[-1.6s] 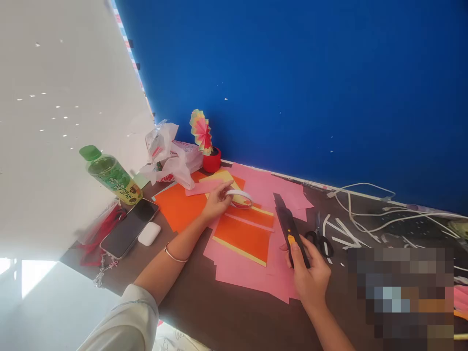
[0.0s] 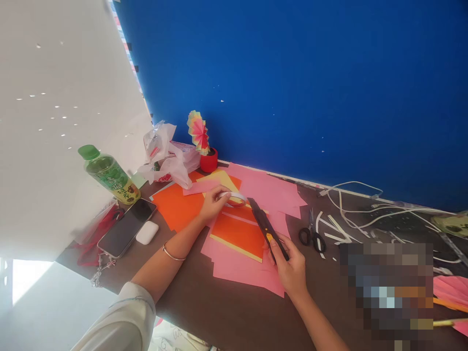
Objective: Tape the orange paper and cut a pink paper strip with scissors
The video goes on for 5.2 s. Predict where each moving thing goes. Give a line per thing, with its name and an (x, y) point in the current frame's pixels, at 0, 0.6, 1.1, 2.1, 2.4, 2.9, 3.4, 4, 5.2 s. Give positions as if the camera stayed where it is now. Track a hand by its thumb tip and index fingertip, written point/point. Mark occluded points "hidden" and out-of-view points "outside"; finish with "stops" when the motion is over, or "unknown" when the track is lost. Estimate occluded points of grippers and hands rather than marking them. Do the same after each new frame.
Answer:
white tape roll: (235, 198) (231, 202) (233, 200) (234, 201) (237, 202) (233, 204) (229, 210) (229, 211) (230, 214)
black and yellow utility knife: (268, 230) (263, 232) (265, 232) (262, 233) (267, 233) (267, 235) (265, 239) (264, 240) (265, 246)
left hand: (230, 193)/(231, 195) (229, 188)/(217, 200) (230, 190)/(222, 203) (237, 197)/(221, 206) (234, 196)/(221, 205) (233, 195)/(217, 205) (236, 199)/(220, 207) (237, 201)/(221, 208) (236, 204)/(221, 208)
right hand: (273, 240)/(270, 232) (268, 244)/(266, 235) (269, 244)/(266, 234) (267, 248)/(268, 230) (269, 247)/(273, 228) (271, 247)/(271, 231) (271, 250)/(269, 235) (271, 251)/(268, 235) (273, 257)/(271, 237)

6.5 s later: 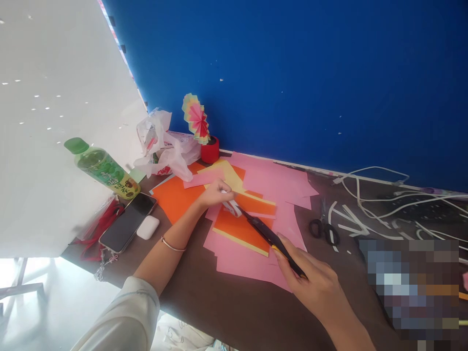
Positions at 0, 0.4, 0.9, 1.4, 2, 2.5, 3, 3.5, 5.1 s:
white tape roll: (232, 206) (231, 204) (241, 196) (241, 197) (241, 196) (242, 195) (243, 196) (236, 202) (233, 190)
black and yellow utility knife: (272, 241) (271, 239) (278, 230) (277, 230) (277, 230) (277, 233) (284, 231) (276, 234) (325, 218)
left hand: (238, 195)/(221, 201) (238, 193)/(222, 201) (240, 188)/(228, 201) (241, 190)/(231, 205) (242, 190)/(230, 204) (241, 188)/(228, 201) (241, 188)/(226, 201) (241, 191)/(223, 200) (222, 172)/(226, 185)
right hand: (281, 254)/(278, 233) (282, 252)/(279, 232) (281, 243)/(282, 224) (282, 244)/(283, 224) (282, 244)/(282, 225) (281, 246)/(281, 227) (289, 242)/(290, 225) (284, 247)/(281, 227) (322, 227)/(330, 210)

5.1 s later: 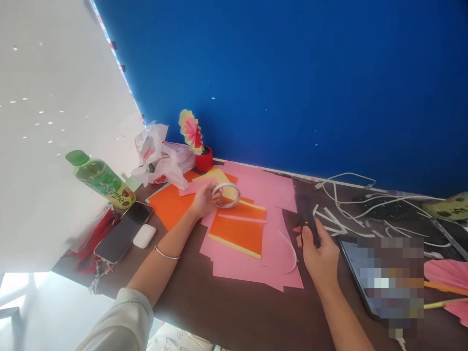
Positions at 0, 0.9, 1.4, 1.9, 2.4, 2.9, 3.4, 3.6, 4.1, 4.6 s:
white tape roll: (226, 196) (239, 206) (246, 213) (247, 217) (244, 217) (239, 216) (232, 213) (230, 214) (235, 208) (234, 208)
left hand: (216, 179)/(220, 192) (234, 192)/(242, 195) (241, 230)/(250, 229) (239, 229)/(244, 232) (238, 232)/(243, 235) (242, 231)/(240, 243) (239, 231)/(245, 232) (234, 227)/(245, 227) (232, 225)/(243, 221) (237, 225)/(241, 220)
right hand: (305, 228)/(312, 212) (244, 220)/(240, 218) (251, 228)/(249, 221) (262, 235)/(259, 223) (260, 238)/(251, 224) (247, 243)/(242, 232) (267, 231)/(262, 226) (270, 230)/(266, 227) (268, 230)/(265, 230) (285, 226)/(282, 227)

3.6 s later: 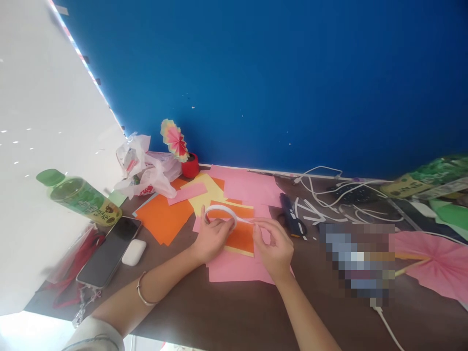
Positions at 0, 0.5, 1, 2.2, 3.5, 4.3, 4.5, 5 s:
strip of white tape: (246, 221) (245, 222) (251, 220) (257, 216) (245, 223) (247, 238) (248, 242) (250, 252)
left hand: (225, 229)/(235, 228) (223, 227)/(233, 222) (228, 227)/(231, 222) (221, 222)/(228, 224) (229, 229)/(228, 235) (224, 226)/(233, 224) stops
right hand: (258, 227)/(254, 225) (256, 227)/(253, 228) (270, 222)/(268, 223) (300, 222)/(297, 226) (270, 228)/(266, 232) (250, 235)/(247, 226) (237, 240)/(239, 234) (236, 243)/(245, 246)

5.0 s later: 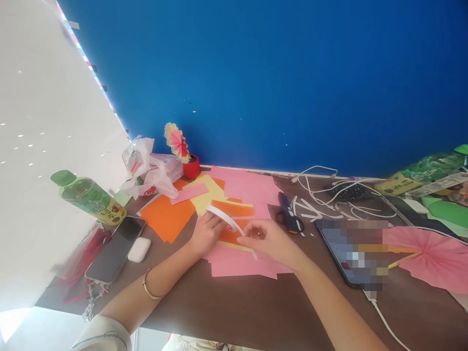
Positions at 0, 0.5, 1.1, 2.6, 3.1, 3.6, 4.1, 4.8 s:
white tape roll: (224, 218) (219, 213) (182, 197) stops
strip of white tape: (251, 247) (266, 256) (293, 256) (228, 222) (225, 220) stops
narrow pink paper strip: (244, 218) (244, 218) (244, 218) (231, 224) stops
left hand: (223, 222)/(232, 223) (220, 220)/(225, 221) (191, 211)/(196, 202) (223, 222)/(221, 214) stops
right hand: (237, 238)/(246, 241) (246, 239)/(251, 244) (289, 237)/(291, 243) (228, 222)/(246, 224) (224, 218)/(237, 223) (223, 220)/(234, 226) stops

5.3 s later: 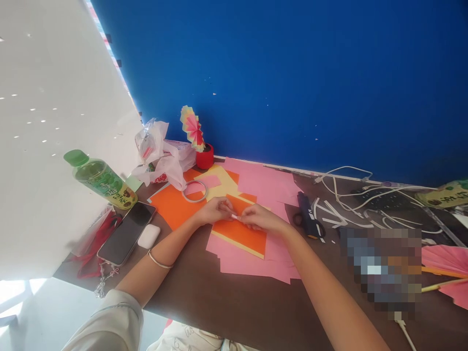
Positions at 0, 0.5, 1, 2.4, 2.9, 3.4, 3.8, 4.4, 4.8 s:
strip of white tape: (237, 217) (237, 217) (237, 218) (236, 217) (236, 218) (240, 210) (243, 213) (239, 208) (237, 207)
left hand: (234, 218)/(231, 210) (236, 220)/(232, 210) (235, 220)/(231, 211) (234, 214)/(231, 210) (236, 215)/(231, 211) (236, 201)/(239, 206) (237, 200)/(245, 206) (235, 199)/(242, 204) (233, 196)/(238, 202)
right hand: (237, 219)/(245, 224) (236, 218)/(247, 224) (238, 218)/(246, 224) (238, 219)/(249, 224) (235, 219)/(249, 223) (240, 208)/(244, 216) (237, 208)/(239, 217) (235, 203)/(239, 215) (234, 201)/(242, 213)

